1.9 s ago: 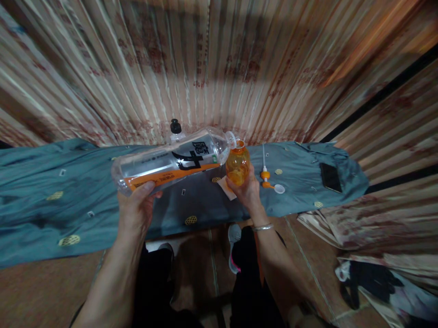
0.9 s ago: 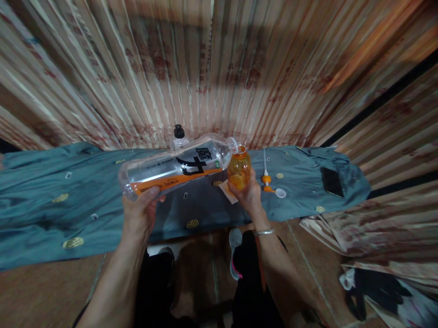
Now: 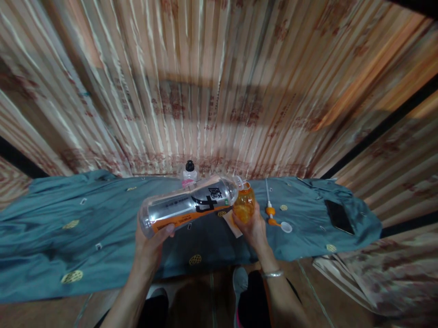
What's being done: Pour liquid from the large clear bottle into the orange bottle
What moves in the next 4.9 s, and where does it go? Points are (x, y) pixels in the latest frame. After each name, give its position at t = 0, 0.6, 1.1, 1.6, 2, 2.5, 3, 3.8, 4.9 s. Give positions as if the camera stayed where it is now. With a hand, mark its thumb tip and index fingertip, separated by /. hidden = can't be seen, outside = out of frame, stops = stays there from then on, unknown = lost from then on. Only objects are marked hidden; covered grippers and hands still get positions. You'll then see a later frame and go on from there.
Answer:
left hand: (176, 223)/(158, 202) (176, 224)/(161, 205) (179, 226)/(164, 208) (178, 227)/(159, 204) (181, 228)/(161, 207) stops

